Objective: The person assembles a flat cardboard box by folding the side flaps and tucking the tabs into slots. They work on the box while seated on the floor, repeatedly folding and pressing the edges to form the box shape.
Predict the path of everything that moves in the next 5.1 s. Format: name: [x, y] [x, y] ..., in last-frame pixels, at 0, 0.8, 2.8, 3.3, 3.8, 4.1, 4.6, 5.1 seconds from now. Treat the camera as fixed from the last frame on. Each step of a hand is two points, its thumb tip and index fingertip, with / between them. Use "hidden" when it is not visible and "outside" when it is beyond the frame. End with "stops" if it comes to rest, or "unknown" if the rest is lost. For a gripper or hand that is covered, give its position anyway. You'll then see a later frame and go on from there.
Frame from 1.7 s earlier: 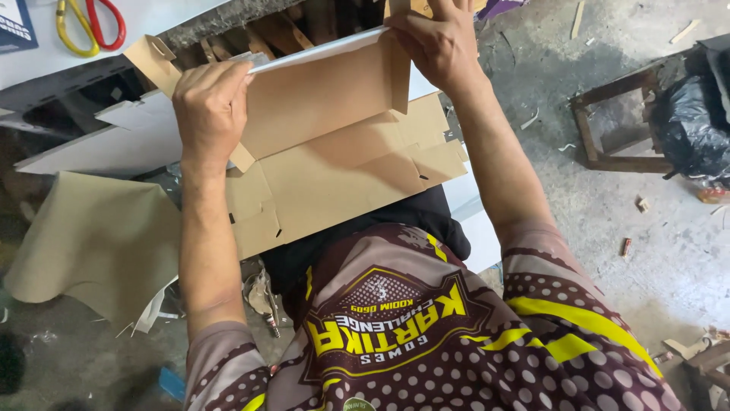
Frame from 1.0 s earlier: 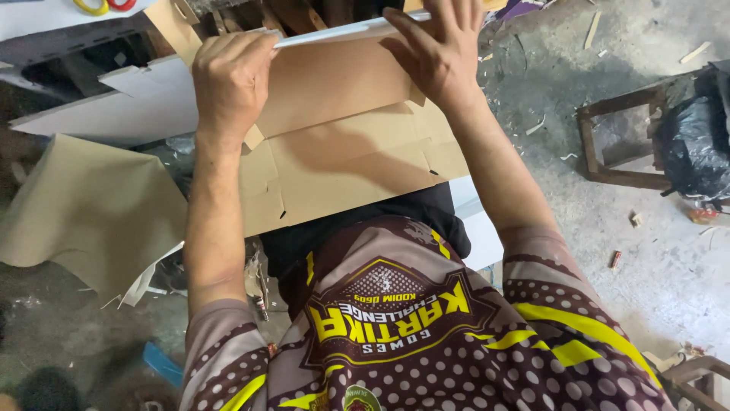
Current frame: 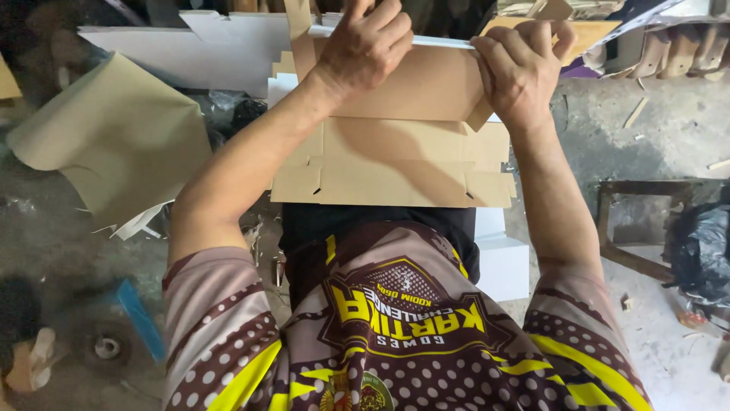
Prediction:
brown and white cardboard box blank: [394, 120] [395, 119] [409, 120] [419, 114] [419, 114] [419, 113] [418, 113] [412, 121]
left hand: [407, 25]/[392, 43] outside [341, 16]/outside [325, 4]/[328, 13] outside/[334, 16] outside outside outside
right hand: [477, 43]/[475, 38] [453, 75]/[467, 31] unknown

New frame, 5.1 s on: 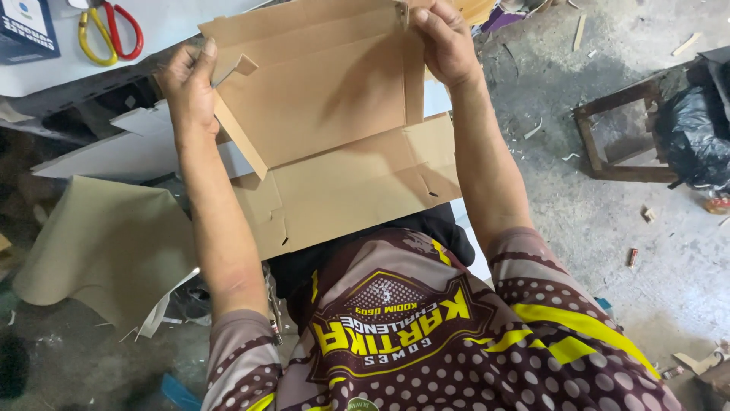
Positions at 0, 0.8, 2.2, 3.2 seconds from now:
left hand: [211, 43]/[209, 66] [209, 70]/[222, 77] [226, 82]/[215, 66] [207, 81]/[223, 83]
right hand: [416, 13]/[410, 20] [372, 17]/[377, 29] [377, 32]/[379, 18] [404, 14]/[404, 38]

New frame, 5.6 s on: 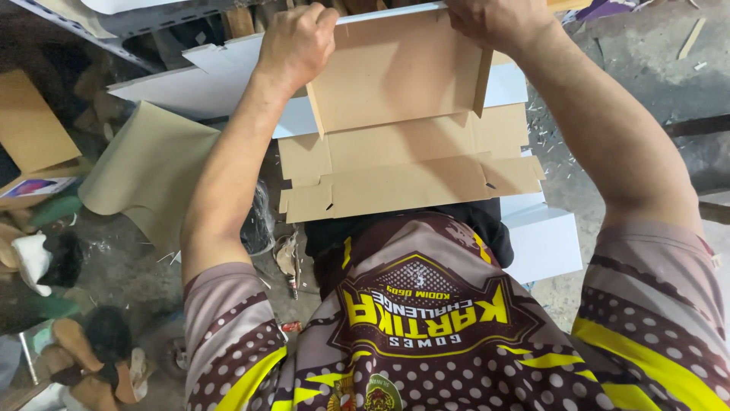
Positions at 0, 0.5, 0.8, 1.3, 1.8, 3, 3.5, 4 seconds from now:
brown and white cardboard box blank: [399, 121] [400, 121] [400, 122] [400, 123] [405, 122] [412, 125] [416, 126] [410, 125]
left hand: [323, 28]/[322, 31] [324, 31]/[321, 38] [315, 33]/[318, 37] [313, 32]/[320, 37] [359, 30]/[345, 29] [364, 18]/[356, 22] [367, 22]/[360, 16] [358, 25]/[348, 25]

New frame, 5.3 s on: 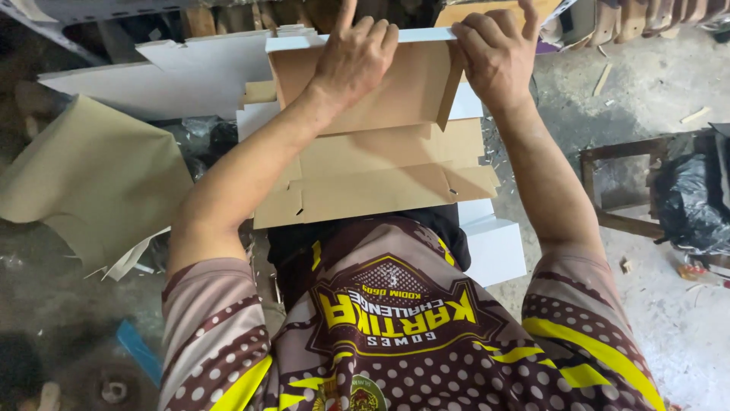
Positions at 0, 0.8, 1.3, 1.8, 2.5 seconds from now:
brown and white cardboard box blank: [367, 129] [367, 133] [370, 130] [362, 121] [349, 109]
left hand: [387, 32]/[387, 32] [259, 40]/[264, 60] [299, 110]/[286, 114] [274, 56]/[262, 72] [250, 7]/[225, 30]

